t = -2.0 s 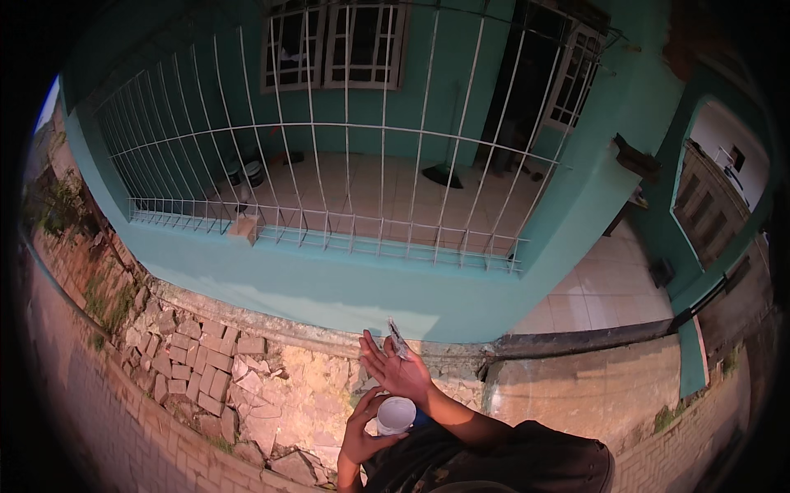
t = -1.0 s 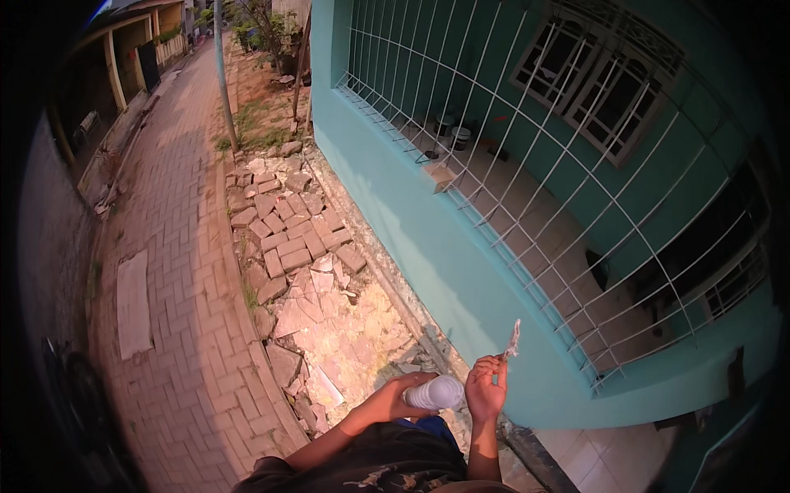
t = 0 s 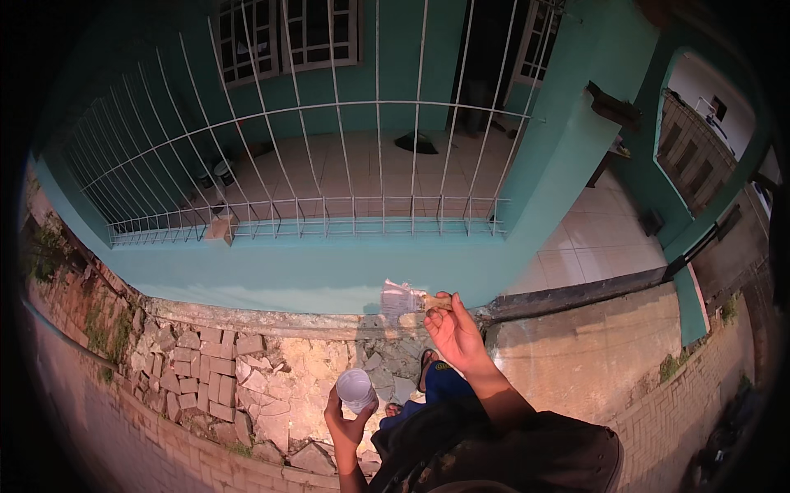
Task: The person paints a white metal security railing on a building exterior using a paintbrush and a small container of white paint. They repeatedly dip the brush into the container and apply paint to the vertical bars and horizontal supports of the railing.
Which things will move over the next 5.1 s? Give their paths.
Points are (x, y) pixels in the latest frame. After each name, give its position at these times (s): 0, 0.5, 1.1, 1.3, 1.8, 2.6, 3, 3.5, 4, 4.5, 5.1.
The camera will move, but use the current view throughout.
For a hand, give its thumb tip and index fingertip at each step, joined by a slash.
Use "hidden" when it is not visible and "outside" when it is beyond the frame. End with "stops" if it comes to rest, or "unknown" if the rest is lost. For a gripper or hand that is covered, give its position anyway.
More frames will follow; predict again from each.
small white paint container: (357, 391) (400, 351) (460, 307) (468, 305) (487, 314) (486, 312) (475, 306) (479, 301) (478, 292) (485, 288) (486, 280)
paintbrush with red-tipped wooden handle: (420, 301) (485, 312) (549, 273) (540, 277) (535, 284) (531, 283) (545, 271) (550, 274) (543, 266) (541, 269) (537, 259)
left hand: (373, 403)/(349, 381) (407, 368)/(385, 340) (462, 326)/(448, 293) (470, 323)/(458, 291) (482, 326)/(479, 293) (483, 327)/(477, 293) (478, 326)/(467, 294) (484, 319)/(471, 287) (485, 313)/(470, 277) (490, 308)/(476, 272) (494, 300)/(475, 264)
right hand: (458, 297)/(439, 297) (533, 298)/(516, 288) (596, 266)/(574, 261) (563, 282)/(559, 264) (541, 301)/(537, 278) (537, 299)/(533, 278) (564, 279)/(562, 260) (583, 264)/(569, 260) (581, 251)/(566, 246) (586, 242)/(565, 247) (578, 241)/(565, 245)

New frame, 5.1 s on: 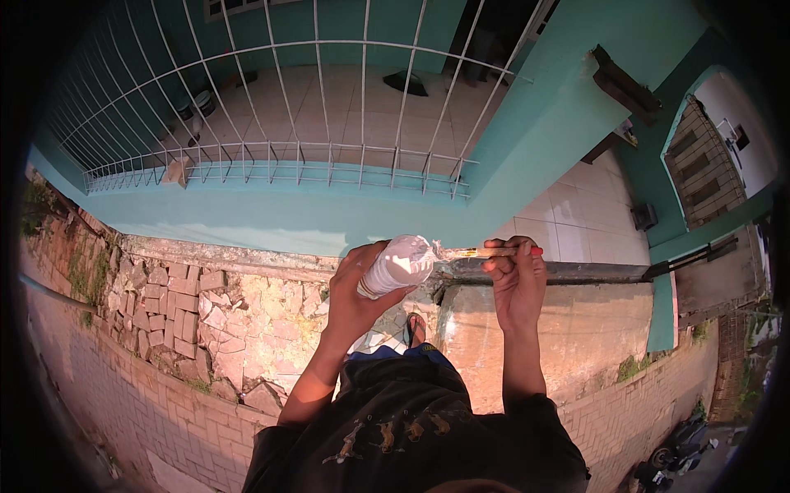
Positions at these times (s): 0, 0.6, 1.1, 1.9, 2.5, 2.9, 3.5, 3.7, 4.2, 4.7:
small white paint container: (397, 266) (417, 232) (442, 201) (351, 293) (337, 299) (334, 299) (319, 302) (319, 302) (324, 296) (327, 294)
paintbrush with red-tipped wooden handle: (467, 253) (496, 222) (568, 105) outside outside outside outside outside outside outside
left hand: (405, 290)/(386, 245) (430, 259)/(407, 209) (455, 230)/(427, 178) (368, 309)/(344, 282) (353, 311)/(328, 287) (350, 311)/(328, 288) (337, 313)/(314, 291) (337, 312)/(313, 291) (341, 307)/(315, 285) (346, 304)/(318, 283)
right hand: (528, 243)/(509, 243) (550, 216)/(531, 219) (612, 131)/(597, 129) outside outside outside outside outside outside outside

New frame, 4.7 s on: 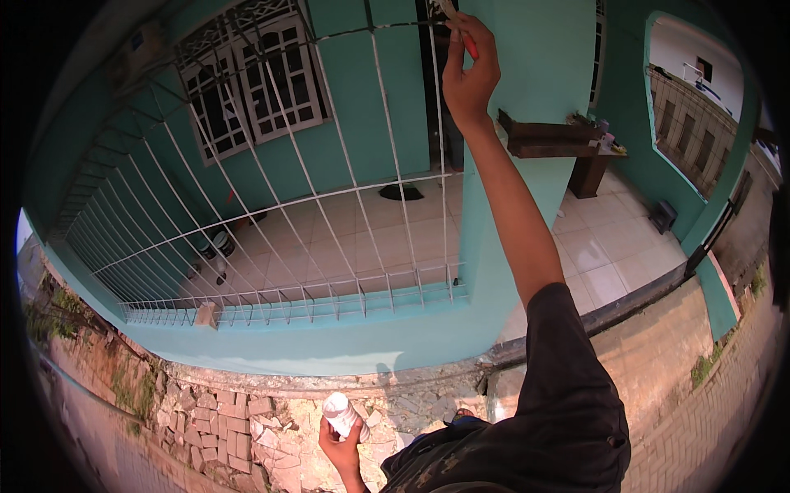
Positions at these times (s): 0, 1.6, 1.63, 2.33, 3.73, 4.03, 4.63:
small white paint container: (342, 415) (381, 404) (382, 404) (374, 408) (298, 374) (297, 375) (297, 381)
paintbrush with red-tipped wooden handle: (454, 17) (421, 54) (421, 55) (415, 58) (392, 4) (362, 21) (390, 13)
left hand: (359, 422)/(333, 407) (400, 405)/(369, 400) (401, 405)/(370, 401) (393, 408)/(362, 404) (311, 383)/(294, 364) (308, 385)/(293, 366) (309, 389)/(291, 372)
right hand: (452, 33)/(455, 20) (416, 85)/(418, 72) (417, 87)/(420, 73) (414, 85)/(414, 74) (398, 15)/(391, 3) (371, 46)/(357, 36) (392, 32)/(381, 22)

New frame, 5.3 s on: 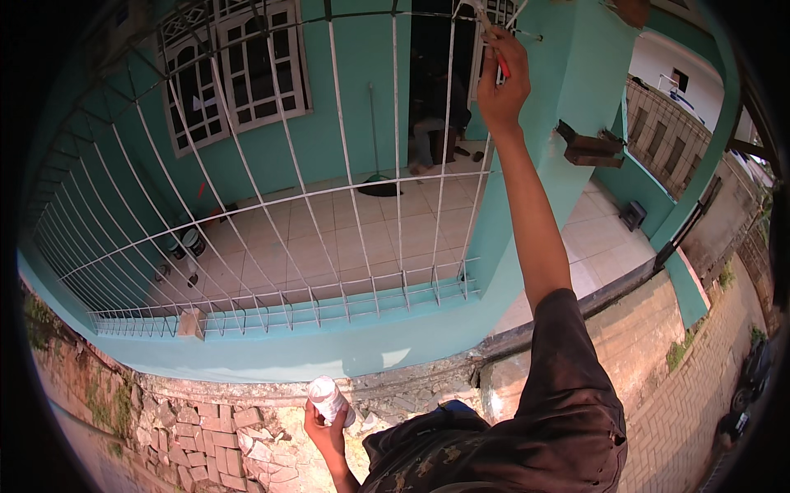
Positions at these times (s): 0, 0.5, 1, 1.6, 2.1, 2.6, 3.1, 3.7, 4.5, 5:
paintbrush with red-tipped wooden handle: (486, 26) (474, 34) (476, 39) (555, 12) (547, 17) (509, 23) (514, 20) (579, 26) (566, 23) (547, 24)
left hand: (345, 407)/(319, 390) (348, 408)/(321, 390) (349, 406)/(322, 388) (348, 407)/(324, 390) (356, 402)/(333, 383) stops
right hand: (486, 48)/(488, 38) (474, 61)/(475, 49) (470, 64)/(472, 52) (552, 13)/(556, 5) (551, 10)/(543, 3) (510, 30)/(508, 12) (515, 33)/(509, 17) (559, 2)/outside (555, 12)/outside (539, 20)/(539, 5)

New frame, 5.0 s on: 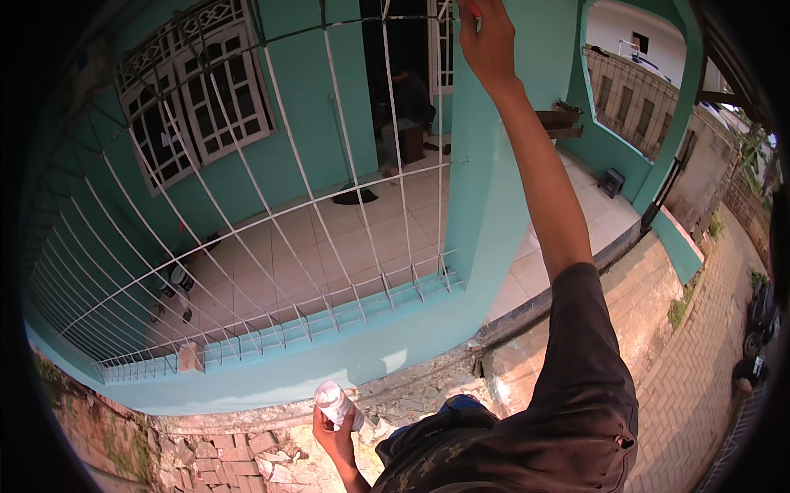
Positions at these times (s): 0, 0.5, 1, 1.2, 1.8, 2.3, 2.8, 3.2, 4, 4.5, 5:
paintbrush with red-tipped wooden handle: (474, 7) (483, 6) (486, 9) (512, 7) (503, 16) (513, 12) (502, 20) (453, 18) (409, 49) (418, 49) (426, 46)
right hand: (465, 5)/outside (495, 29)/(488, 14) (497, 24)/(488, 8) (513, 8)/outside (498, 15)/(495, 1) (504, 6)/outside (493, 24)/(490, 9) (454, 18)/(447, 0) (422, 77)/(410, 63) (430, 74)/(417, 61) (436, 73)/(425, 60)

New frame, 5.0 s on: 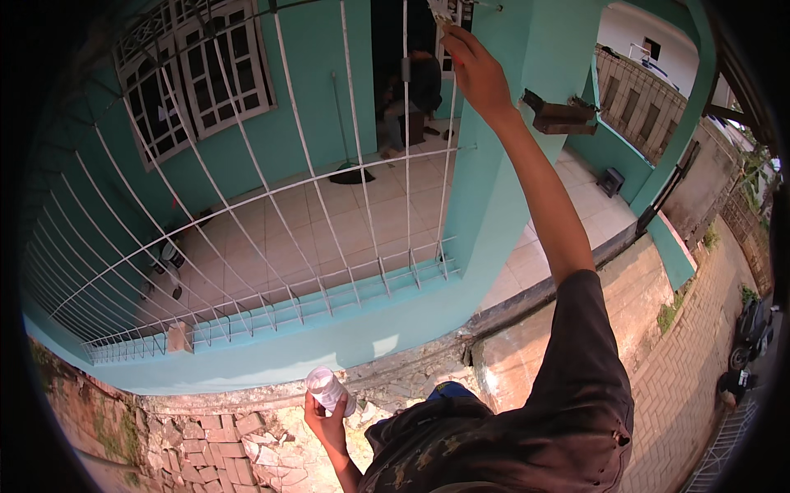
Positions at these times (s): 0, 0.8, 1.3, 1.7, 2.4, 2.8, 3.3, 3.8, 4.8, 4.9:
paintbrush with red-tipped wooden handle: (446, 26) (453, 24) (492, 18) (475, 25) (502, 15) (487, 22) (494, 13) (398, 13) (363, 33) (365, 32)
right hand: (453, 54)/(444, 40) (453, 48)/(448, 34) (488, 43)/(486, 28) (476, 56)/(468, 41) (499, 36)/(495, 22) (487, 48)/(481, 33) (492, 38)/(489, 23) (413, 58)/(394, 40) (379, 64)/(359, 52) (383, 65)/(361, 52)

